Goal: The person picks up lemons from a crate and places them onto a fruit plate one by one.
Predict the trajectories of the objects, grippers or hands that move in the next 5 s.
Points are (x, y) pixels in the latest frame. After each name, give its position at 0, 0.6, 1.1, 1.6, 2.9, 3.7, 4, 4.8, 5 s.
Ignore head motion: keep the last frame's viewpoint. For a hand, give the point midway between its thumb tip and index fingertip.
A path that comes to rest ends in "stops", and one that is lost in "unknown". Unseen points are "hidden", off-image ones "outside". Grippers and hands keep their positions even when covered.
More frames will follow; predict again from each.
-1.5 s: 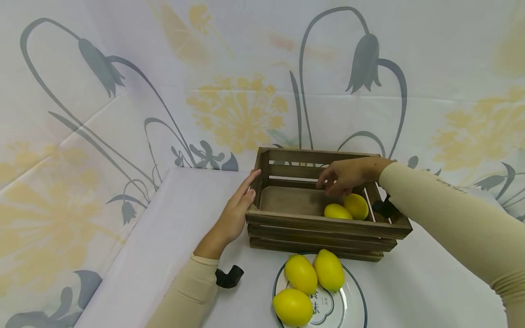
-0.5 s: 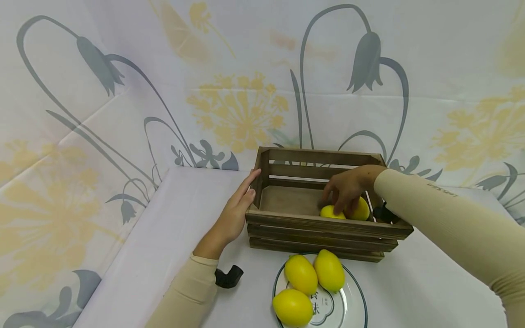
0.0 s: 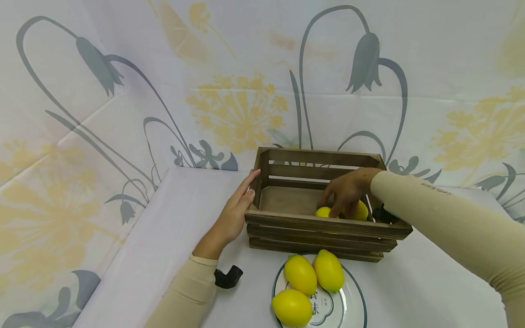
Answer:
yellow lemon: (327, 215) (322, 216) (321, 214) (321, 210) (319, 183) (326, 167) (333, 165) (341, 173) (343, 176)
right hand: (326, 213) (319, 216) (318, 212) (318, 208) (318, 179) (325, 161) (332, 160) (340, 168) (342, 173)

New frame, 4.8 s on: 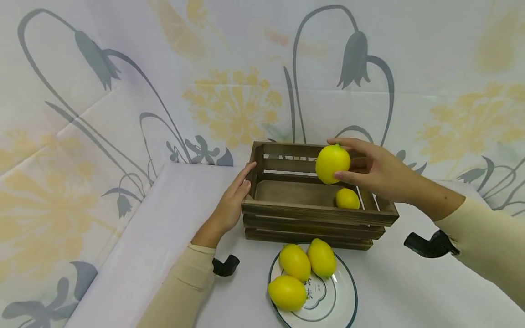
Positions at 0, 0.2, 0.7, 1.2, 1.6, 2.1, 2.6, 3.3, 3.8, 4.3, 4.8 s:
yellow lemon: (332, 164) (334, 167) (337, 181) (338, 199) (340, 216) (337, 229) (332, 244) (326, 258) (326, 268) (326, 282) (326, 287)
right hand: (332, 159) (333, 164) (335, 179) (339, 196) (343, 211) (340, 227) (335, 238) (328, 250) (325, 261) (325, 276) (325, 283)

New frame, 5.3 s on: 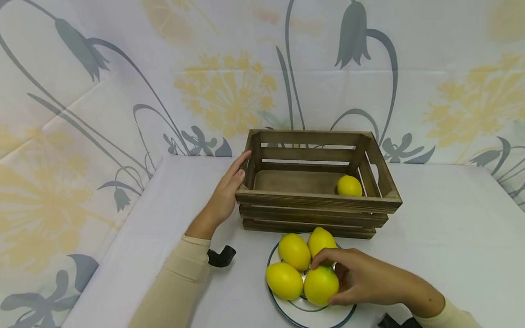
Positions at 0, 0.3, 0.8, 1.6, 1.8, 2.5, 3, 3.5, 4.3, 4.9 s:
yellow lemon: (321, 285) (320, 285) (320, 286) (321, 284) (322, 282) (332, 297) stops
right hand: (321, 283) (321, 284) (319, 283) (319, 279) (321, 276) (334, 266) (345, 247) (355, 218) (336, 135) (319, 133)

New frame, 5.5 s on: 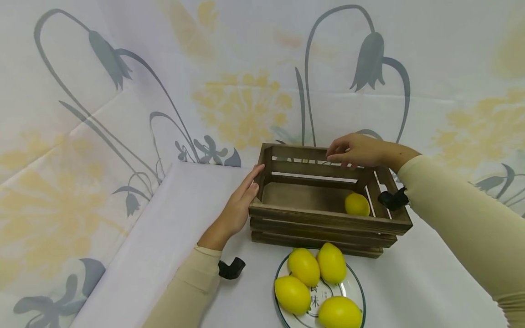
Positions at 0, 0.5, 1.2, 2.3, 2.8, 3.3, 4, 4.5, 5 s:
yellow lemon: (357, 206) (357, 206) (357, 206) (346, 207) (339, 202) (337, 193) (339, 175) (344, 178) (351, 185)

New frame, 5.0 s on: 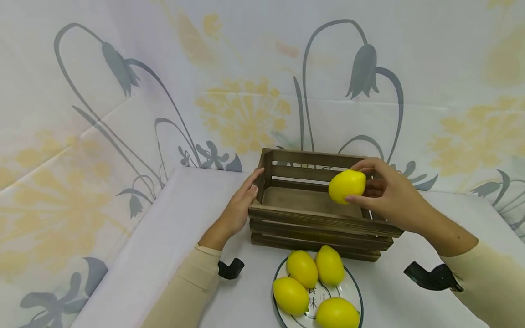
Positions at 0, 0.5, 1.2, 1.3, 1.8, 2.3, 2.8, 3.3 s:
yellow lemon: (347, 187) (347, 205) (335, 253) (332, 261) (324, 279) (323, 285) stops
right hand: (350, 186) (352, 205) (336, 249) (332, 255) (324, 277) (321, 283) stops

